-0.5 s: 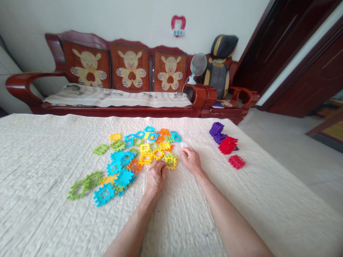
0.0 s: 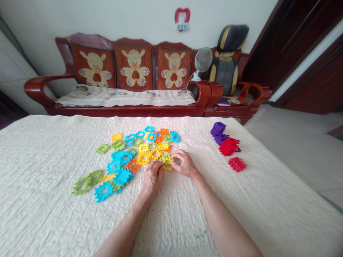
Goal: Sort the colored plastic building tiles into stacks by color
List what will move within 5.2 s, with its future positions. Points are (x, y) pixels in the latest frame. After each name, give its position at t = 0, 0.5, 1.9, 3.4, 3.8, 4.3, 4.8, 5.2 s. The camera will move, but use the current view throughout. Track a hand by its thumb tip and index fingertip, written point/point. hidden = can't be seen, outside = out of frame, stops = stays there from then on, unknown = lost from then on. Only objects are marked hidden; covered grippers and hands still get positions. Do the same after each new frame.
blue square frame tile: (175, 136) (175, 136) (176, 137) (191, 133) (195, 139) (191, 137) (191, 137) (201, 133)
left hand: (160, 167)/(165, 165) (162, 160)/(166, 162) (160, 157)/(165, 156) stops
right hand: (172, 162)/(171, 160) (176, 160)/(175, 160) (179, 143)/(177, 137) (193, 134)/(191, 134) (195, 136)/(198, 130) (188, 139)/(189, 139) (189, 140)/(192, 136) (200, 136)/(203, 132)

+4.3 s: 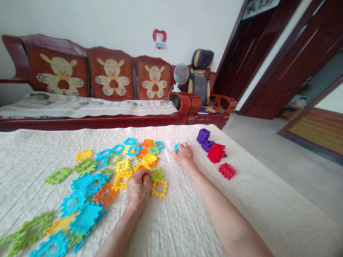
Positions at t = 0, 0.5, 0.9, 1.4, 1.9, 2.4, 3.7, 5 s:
blue square frame tile: (177, 147) (178, 148) (187, 142) (187, 142) (188, 143) (188, 143) (188, 143) hidden
blue square tile with cutout: (159, 145) (159, 145) (159, 145) (159, 145) (160, 145) (166, 149) (172, 150) (188, 142)
right hand: (174, 150)/(176, 150) (176, 151)/(179, 146) (187, 145)/(189, 141) (187, 145)/(189, 143) (168, 152)/(160, 146) (168, 150)/(166, 143) (168, 153)/(174, 147) (174, 146)/(171, 143)

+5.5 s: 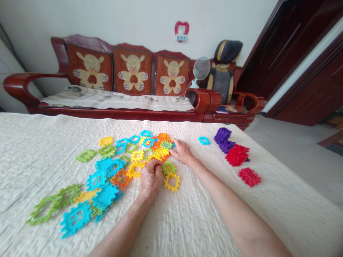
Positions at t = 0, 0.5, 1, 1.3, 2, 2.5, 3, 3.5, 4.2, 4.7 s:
solid blue square tile: (171, 145) (184, 141) (187, 139) (180, 144) stops
green lattice tile: (167, 145) (179, 142) (177, 154) stops
blue square tile with cutout: (148, 143) (148, 143) (148, 143) (148, 143) (148, 143) (148, 143) (152, 142) (189, 145) (185, 149) (185, 147)
left hand: (157, 167)/(163, 166) (157, 168)/(163, 166) (158, 168)/(163, 166) (158, 168)/(164, 166) (158, 168)/(163, 166) (150, 162)/(154, 158) (151, 162)/(155, 158) (153, 162)/(156, 159) stops
right hand: (171, 150)/(171, 140) (187, 146)/(181, 135) (192, 146)/(183, 135) (188, 147)/(183, 134) (184, 149)/(183, 144) (169, 141)/(166, 141) (150, 145)/(152, 137) (192, 147)/(187, 142) (183, 153)/(185, 149) (184, 151)/(186, 145)

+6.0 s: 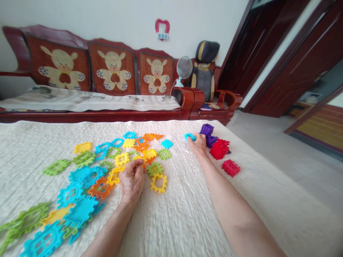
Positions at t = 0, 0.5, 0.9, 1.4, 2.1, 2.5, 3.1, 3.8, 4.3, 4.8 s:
blue square tile with cutout: hidden (130, 137) (133, 137) (147, 137) (174, 156) (176, 154) (177, 152) (180, 148) (191, 135) (191, 136)
right hand: (190, 138)/(192, 135) (172, 142)/(168, 138) (137, 141)/(136, 136) (153, 138)/(150, 138) (176, 162)/(175, 151) (180, 160)/(177, 150) (176, 155)/(176, 149) (181, 152)/(181, 145) (190, 137)/(193, 134) (190, 137)/(193, 134)

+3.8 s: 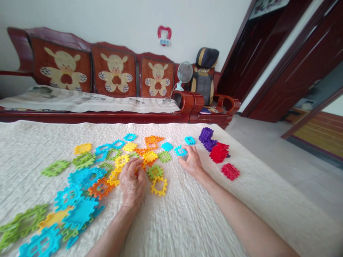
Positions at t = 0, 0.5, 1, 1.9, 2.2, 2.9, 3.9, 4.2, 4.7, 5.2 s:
blue square tile with cutout: (181, 151) (191, 138) (191, 139) (190, 140) stops
pair of blue frame tiles: (113, 146) (113, 146) (113, 146) (113, 146) (113, 146) (115, 146) (127, 138) (159, 146) stops
blue square window tile: (130, 137) (130, 137) (130, 137) (130, 137) (130, 137) (130, 137) (130, 137) (130, 137) (132, 135) (137, 131)
left hand: (139, 168)/(143, 162) (140, 168)/(143, 162) (140, 168)/(143, 162) (137, 168)/(142, 161) (130, 167)/(138, 159) (109, 153)/(113, 145) (120, 144)/(120, 143) unknown
right hand: (181, 155)/(181, 148) (190, 140)/(193, 137) (190, 140)/(192, 137) (189, 141)/(187, 136) (187, 142)/(184, 139) stops

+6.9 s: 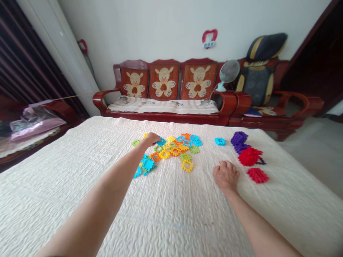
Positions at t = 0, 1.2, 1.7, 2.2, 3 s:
long blue two-hole tile: (160, 142) (211, 157) stops
long blue tile: (148, 163) (149, 158) (160, 148) (171, 137) (189, 150)
left hand: (167, 135)/(165, 135) (144, 163)/(147, 154) unknown

